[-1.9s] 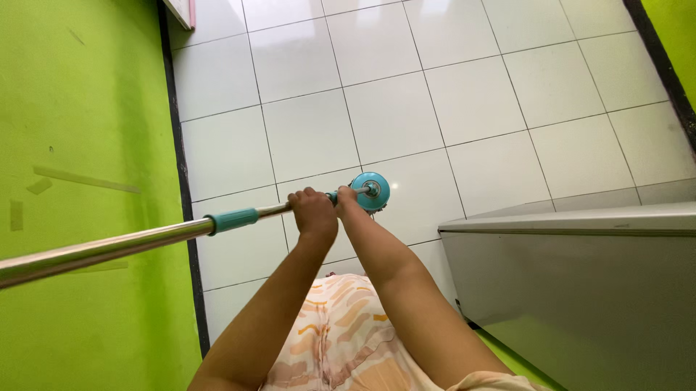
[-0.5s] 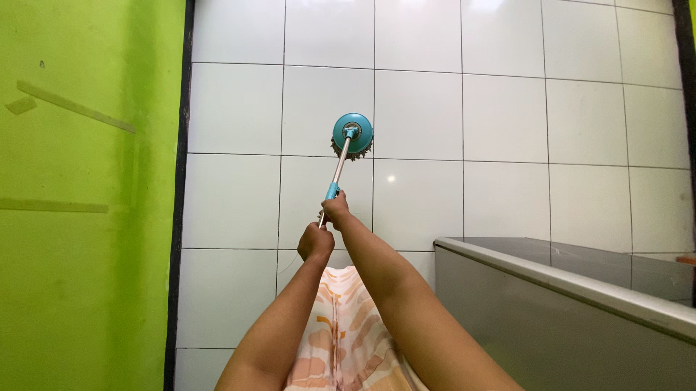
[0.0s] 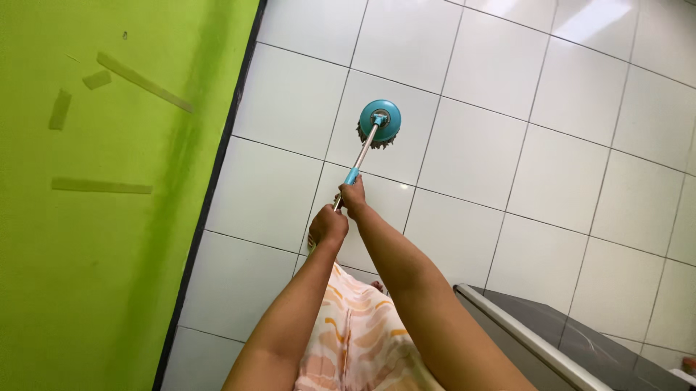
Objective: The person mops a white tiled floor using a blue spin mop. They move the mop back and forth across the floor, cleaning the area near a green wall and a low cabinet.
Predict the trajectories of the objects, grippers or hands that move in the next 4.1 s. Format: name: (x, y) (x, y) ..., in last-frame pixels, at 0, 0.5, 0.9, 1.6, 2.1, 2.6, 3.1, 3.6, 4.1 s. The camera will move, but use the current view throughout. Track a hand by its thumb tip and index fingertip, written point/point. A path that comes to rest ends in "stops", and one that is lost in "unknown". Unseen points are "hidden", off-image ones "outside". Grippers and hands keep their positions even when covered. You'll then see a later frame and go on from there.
blue spin mop with metal handle: (351, 176) (323, 99) (313, 83) (317, 81) (292, 67) (274, 93) (298, 98) (348, 89) (308, 81)
left hand: (338, 210)/(336, 214) (321, 131)/(316, 135) (318, 108)/(309, 107) (314, 104)/(322, 113) (289, 92)/(296, 101) (264, 121)/(268, 128) (287, 121)/(287, 134) (331, 120)/(334, 130) (297, 115)/(299, 124)
right hand: (341, 187)/(357, 172) (316, 120)/(330, 106) (310, 101)/(318, 91) (314, 89)/(323, 87) (291, 73)/(299, 70) (271, 99)/(281, 98) (295, 103)/(304, 103) (345, 95)/(352, 95) (300, 98)/(314, 84)

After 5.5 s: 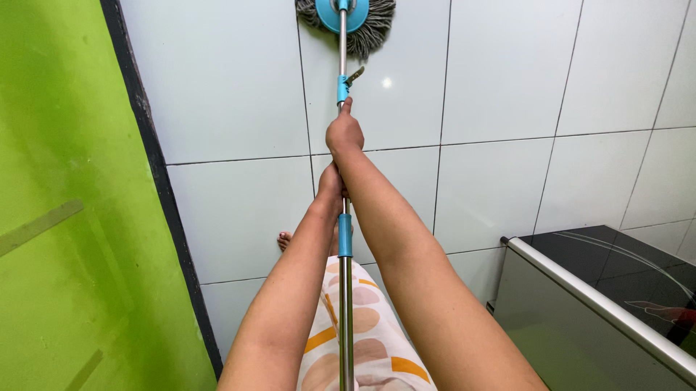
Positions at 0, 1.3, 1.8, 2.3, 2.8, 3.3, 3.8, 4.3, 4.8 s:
blue spin mop with metal handle: (343, 90) (316, 85) (451, 50) (536, 55) (561, 40) (630, 26) outside outside outside
left hand: (342, 158)/(348, 168) (319, 152)/(326, 168) (450, 110)/(461, 132) (525, 108)/(530, 129) (540, 91)/(548, 112) (601, 80)/(605, 103) (690, 90)/(695, 112) outside outside
right hand: (342, 121)/(354, 97) (314, 119)/(324, 88) (434, 89)/(444, 60) (502, 89)/(519, 66) (525, 75)/(541, 58) (592, 62)/(604, 48) (670, 75)/(678, 63) outside outside

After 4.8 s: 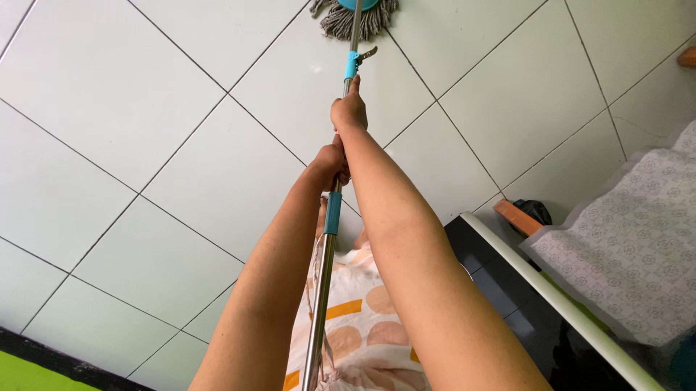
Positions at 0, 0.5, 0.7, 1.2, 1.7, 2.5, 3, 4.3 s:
blue spin mop with metal handle: (351, 65) outside outside outside outside outside outside outside
left hand: (340, 131)/(342, 158) (391, 54)/(395, 83) (427, 21)/(432, 50) outside outside outside outside (662, 9)/(665, 27)
right hand: (343, 103)/(362, 76) (391, 30)/outside outside outside outside outside outside outside

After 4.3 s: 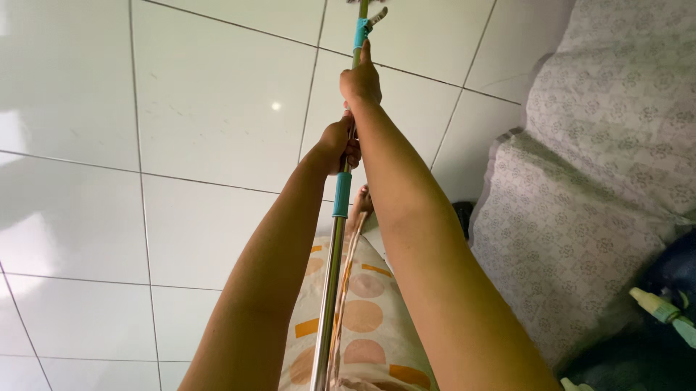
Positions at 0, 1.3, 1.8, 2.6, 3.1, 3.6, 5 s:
blue spin mop with metal handle: (361, 34) (233, 42) (132, 94) (302, 51) (402, 76) (292, 85) (398, 123)
left hand: (348, 108)/(353, 133) (223, 126)/(242, 152) (146, 160)/(160, 184) (302, 118)/(301, 145) (378, 138)/(379, 166) (272, 159)/(275, 187) (381, 186)/(381, 211)
right hand: (352, 75)/(370, 36) (247, 83)/(255, 40) (153, 121)/(150, 83) (300, 80)/(313, 46) (387, 107)/(409, 82) (286, 120)/(306, 90) (386, 152)/(405, 127)

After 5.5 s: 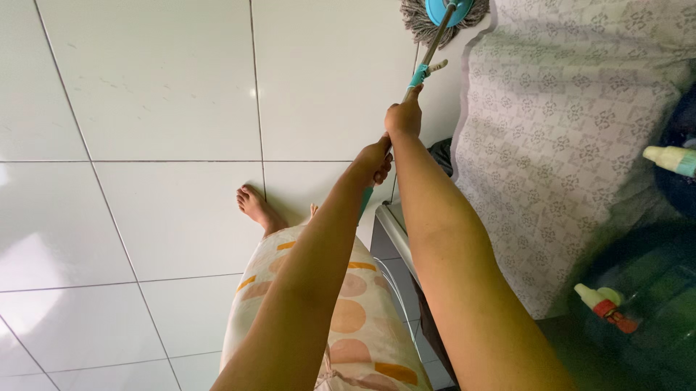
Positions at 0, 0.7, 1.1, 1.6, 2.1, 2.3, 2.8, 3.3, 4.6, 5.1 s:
blue spin mop with metal handle: (419, 76) (270, 61) (124, 64) (127, 70) (195, 62) (244, 66) (379, 75) (344, 71) (155, 93) (295, 108)
left hand: (388, 129)/(384, 157) (257, 142)/(263, 170) (152, 155)/(160, 183) (165, 160)/(163, 185) (214, 151)/(212, 176) (255, 152)/(252, 177) (359, 148)/(356, 170) (310, 138)/(308, 165) (172, 180)/(168, 207) (292, 182)/(288, 209)
right hand: (400, 104)/(426, 81) (268, 104)/(286, 67) (157, 116)/(153, 69) (157, 120)/(152, 74) (209, 113)/(213, 70) (248, 112)/(259, 72) (360, 113)/(382, 82) (320, 107)/(347, 81) (171, 139)/(175, 93) (293, 145)/(305, 108)

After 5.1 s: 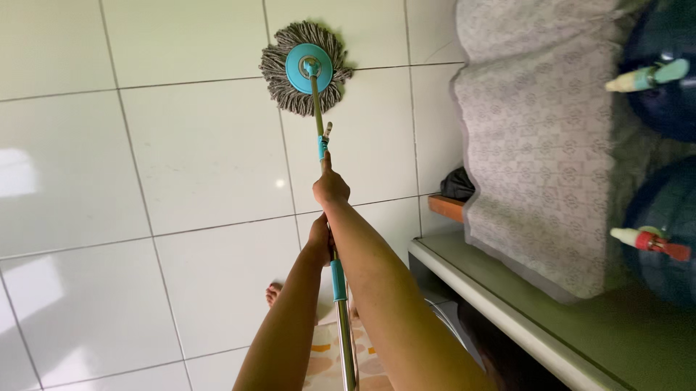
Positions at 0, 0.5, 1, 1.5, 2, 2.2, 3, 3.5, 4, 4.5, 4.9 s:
blue spin mop with metal handle: (323, 148) (405, 161) (367, 164) (284, 190) (165, 242) (140, 260) (247, 223) (372, 212) (397, 222) (309, 254) (217, 287)
left hand: (328, 209)/(328, 230) (392, 211)/(388, 233) (352, 219)/(355, 241) (289, 255)/(296, 273) (190, 312)/(210, 305) (169, 325)/(186, 313) (268, 286)/(267, 306) (365, 269)/(364, 291) (379, 270)/(377, 293) (288, 310)/(287, 335) (208, 356)/(214, 380)
right hand: (324, 182)/(331, 150) (390, 192)/(407, 166) (353, 195)/(372, 167) (287, 224)/(294, 190) (189, 273)/(184, 237) (166, 286)/(159, 251) (260, 253)/(261, 217) (363, 239)/(379, 210) (381, 241)/(404, 220) (294, 275)/(319, 249) (217, 314)/(232, 280)

